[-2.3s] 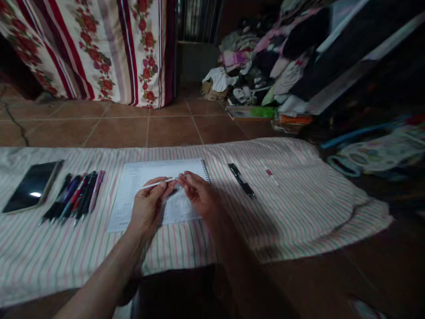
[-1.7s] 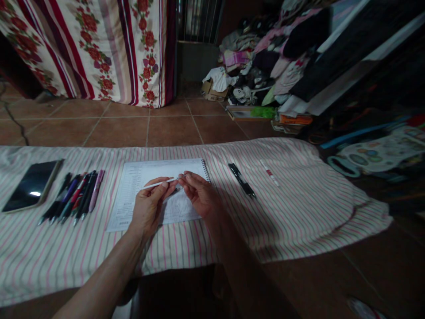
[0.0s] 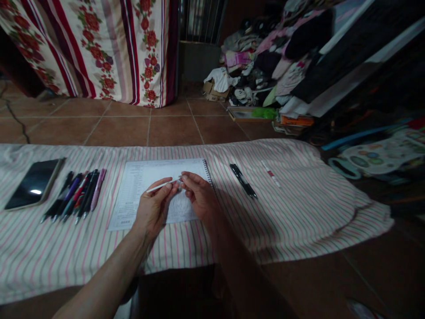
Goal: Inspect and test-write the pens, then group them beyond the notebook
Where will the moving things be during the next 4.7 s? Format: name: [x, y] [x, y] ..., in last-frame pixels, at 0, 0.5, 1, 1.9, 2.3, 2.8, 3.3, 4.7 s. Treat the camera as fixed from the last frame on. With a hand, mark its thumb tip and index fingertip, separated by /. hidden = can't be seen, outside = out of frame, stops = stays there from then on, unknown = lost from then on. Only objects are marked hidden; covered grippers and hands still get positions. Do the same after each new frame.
white ink refill: [163, 185] [163, 185] [169, 184] [172, 185] [172, 186] [166, 183] [161, 182] [172, 184]
left hand: [172, 185]/[170, 179] [169, 185]/[168, 178] [164, 181]/[173, 178] [175, 187]/[174, 187] [175, 188]/[174, 188] [166, 185]/[168, 186] [161, 185]/[162, 186] [174, 188]/[174, 188]
right hand: [182, 176]/[182, 173] [179, 177]/[179, 175] [182, 176]/[181, 176] [179, 176]/[176, 175] [179, 177]/[176, 176] [201, 167]/[198, 169] [203, 178]/[199, 175] [196, 171]/[195, 168]

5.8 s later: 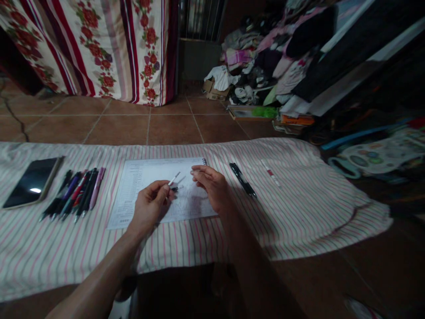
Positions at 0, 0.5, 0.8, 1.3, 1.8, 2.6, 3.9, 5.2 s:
white ink refill: [171, 183] [168, 181] [169, 182] [171, 183] [175, 181] [179, 185] [202, 174] [201, 167]
left hand: [173, 185]/[173, 185] [169, 184]/[169, 184] [171, 186]/[170, 185] [174, 187]/[173, 186] [176, 185]/[176, 186] [180, 188]/[181, 189] [173, 189]/[175, 186] [175, 187]/[174, 183]
right hand: [194, 172]/[192, 169] [198, 180]/[195, 179] [200, 182]/[197, 175] [207, 181]/[198, 173] [183, 181]/[181, 177] [182, 179]/[178, 179] [214, 164]/[213, 169] [220, 158]/[216, 161]

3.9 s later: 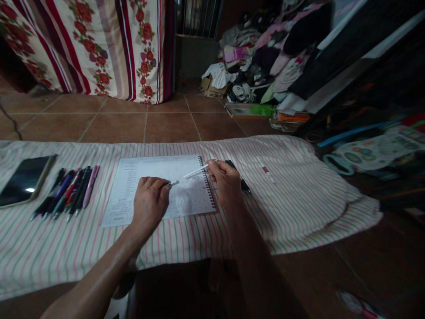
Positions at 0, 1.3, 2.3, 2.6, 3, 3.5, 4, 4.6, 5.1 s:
white ink refill: [197, 171] [195, 164] [190, 172] [186, 173] [180, 178] [175, 178] stops
black pen barrel: [168, 185] [164, 183] [162, 190] [161, 190] stops
right hand: [209, 161]/[208, 166] [214, 154]/[211, 158] [204, 160]/[202, 165] [194, 165]/[192, 169] [183, 171]/[179, 171] [179, 173]/[174, 174] [177, 174]/[172, 176] [177, 175]/[174, 170] [179, 176]/[176, 173]

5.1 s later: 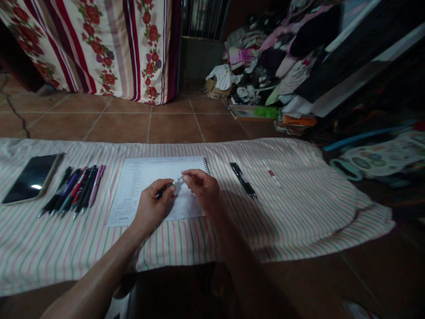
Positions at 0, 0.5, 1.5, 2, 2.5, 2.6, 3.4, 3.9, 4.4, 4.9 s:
clear pen tip cone: hidden hidden hidden hidden [198, 176] [195, 175] [191, 178] [187, 182] [185, 184] [184, 185]
right hand: [184, 178]/[181, 175] [182, 178]/[181, 176] [188, 176]/[187, 170] [208, 180]/[203, 175] [198, 178]/[196, 176] [196, 177]/[194, 175] [195, 178]/[191, 176] [192, 181]/[188, 178] [190, 183]/[186, 181] [188, 185]/[184, 183]

